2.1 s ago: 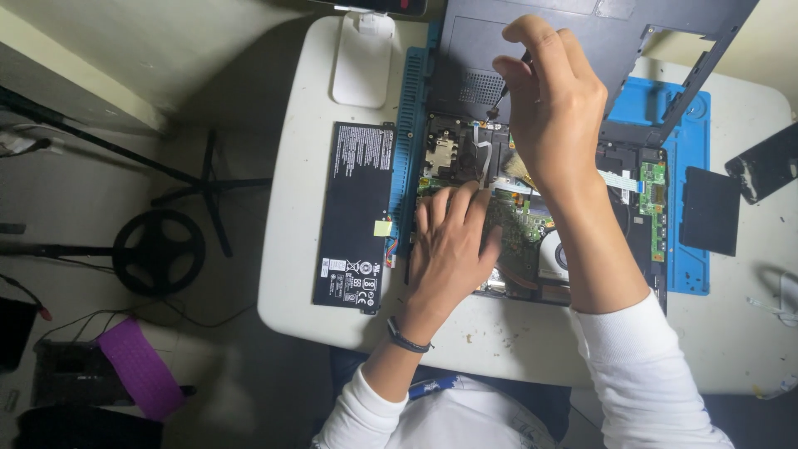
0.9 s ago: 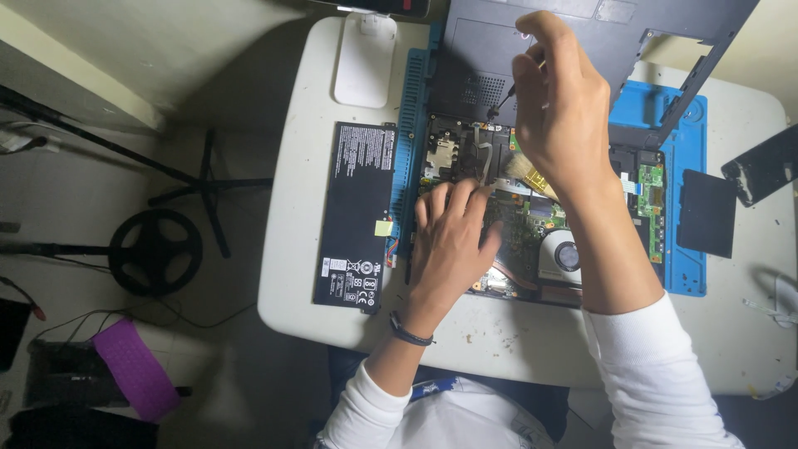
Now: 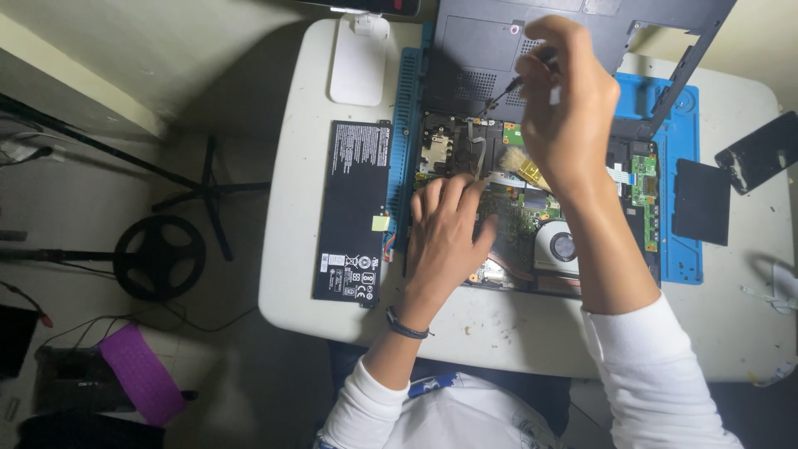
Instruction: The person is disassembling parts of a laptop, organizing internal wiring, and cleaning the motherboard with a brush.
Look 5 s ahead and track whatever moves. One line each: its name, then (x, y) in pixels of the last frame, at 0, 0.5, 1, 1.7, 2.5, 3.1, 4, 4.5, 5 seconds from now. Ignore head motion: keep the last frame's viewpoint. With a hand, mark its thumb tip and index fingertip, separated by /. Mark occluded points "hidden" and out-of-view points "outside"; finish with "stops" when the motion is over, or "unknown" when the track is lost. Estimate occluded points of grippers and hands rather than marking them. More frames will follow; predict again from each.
black screwdriver with blue cap: (516, 82) (583, 201) (606, 225) (594, 241) (606, 242) (606, 248) (609, 244) stops
left hand: (492, 217)/(486, 184) (499, 206)/(490, 173) (531, 210)/(537, 198) (529, 219)/(535, 196) (531, 220)/(532, 209) (521, 217)/(532, 223) (528, 217)/(532, 219) (529, 221)/(537, 218) (522, 207)/(525, 225)
right hand: (532, 58)/(534, 36) (644, 212)/(649, 206) (655, 237)/(664, 231) (637, 263)/(651, 287) (648, 262)/(665, 271) (643, 258)/(662, 275) (647, 254)/(662, 265) (655, 254)/(666, 261) (642, 255)/(658, 267)

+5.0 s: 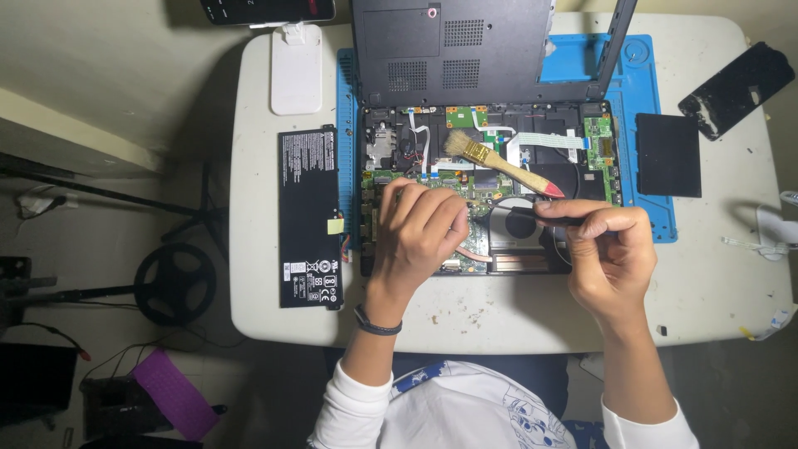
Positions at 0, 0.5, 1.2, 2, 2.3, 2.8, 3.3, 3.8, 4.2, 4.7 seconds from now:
black screwdriver with blue cap: (549, 220) (549, 220) (554, 220) (566, 211) (580, 214) (575, 220) (579, 222) (583, 221) stops
left hand: (450, 194)/(455, 212) (449, 198)/(459, 210) (453, 202)/(457, 214) (414, 199)/(418, 205) (417, 200)/(418, 205) (432, 209)/(433, 211) (434, 209)/(431, 211) (440, 216)/(430, 211) (444, 206)/(447, 197) (438, 206)/(440, 198)
right hand: (578, 226)/(591, 236) (579, 224)/(594, 236) (580, 223)/(595, 232) (616, 220)/(631, 219) (651, 224)/(677, 218) (642, 231)/(669, 224) (649, 229)/(675, 228) (654, 229)/(682, 228) (662, 229)/(689, 228) (657, 228)/(684, 225)

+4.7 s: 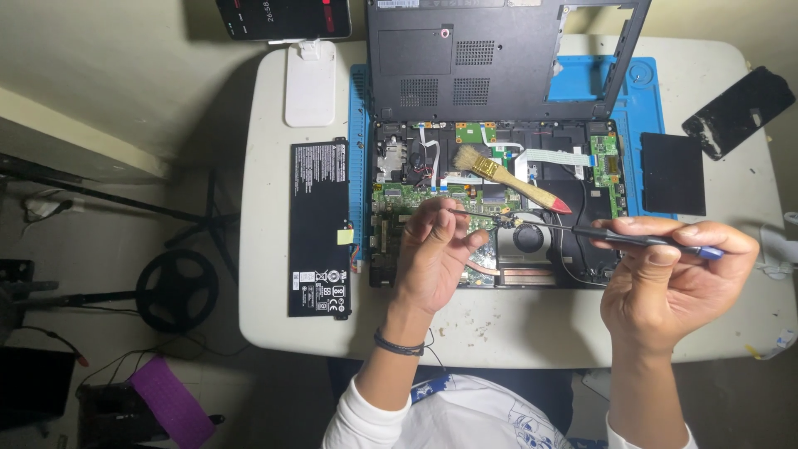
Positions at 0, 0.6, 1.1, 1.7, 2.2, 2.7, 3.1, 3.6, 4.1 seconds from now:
black screwdriver with blue cap: (592, 232) (595, 232) (600, 234) (615, 236) (749, 229) (741, 232) (727, 206) (728, 190) (737, 185)
left hand: (448, 216)/(450, 209) (455, 214)/(457, 207) (453, 210)/(466, 204) (471, 215)/(481, 198) (469, 220)/(469, 201) (469, 229)/(470, 210) stops
right hand: (665, 243)/(690, 240) (668, 243)/(693, 240) (673, 244)/(698, 247) (691, 244)/(717, 253) outside (782, 226)/outside (732, 189)/(758, 173) (778, 158)/(783, 134) (773, 159)/(773, 135)

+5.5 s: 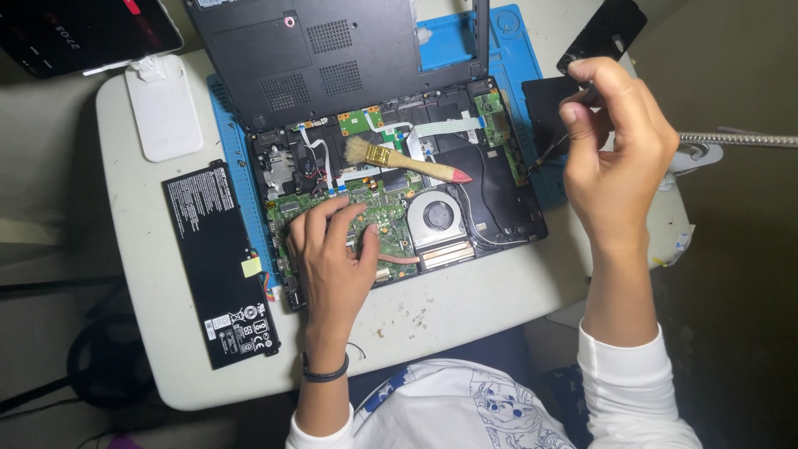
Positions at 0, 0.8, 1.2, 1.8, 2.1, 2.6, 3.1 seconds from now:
black screwdriver with blue cap: (569, 133) (563, 131) (440, 192) (445, 193) (459, 191) (452, 189) (445, 200)
left hand: (370, 224)/(363, 207) (320, 227)/(333, 207) (334, 232)/(345, 206) (362, 220)/(366, 210) (373, 216)/(373, 208) (369, 217)/(366, 201) (352, 228)/(350, 216)
right hand: (581, 103)/(573, 75) (587, 96)/(592, 72) (485, 181)/(502, 168) (480, 186)/(472, 182) (492, 187)/(489, 173) (499, 180)/(500, 171) (489, 199)/(493, 186)

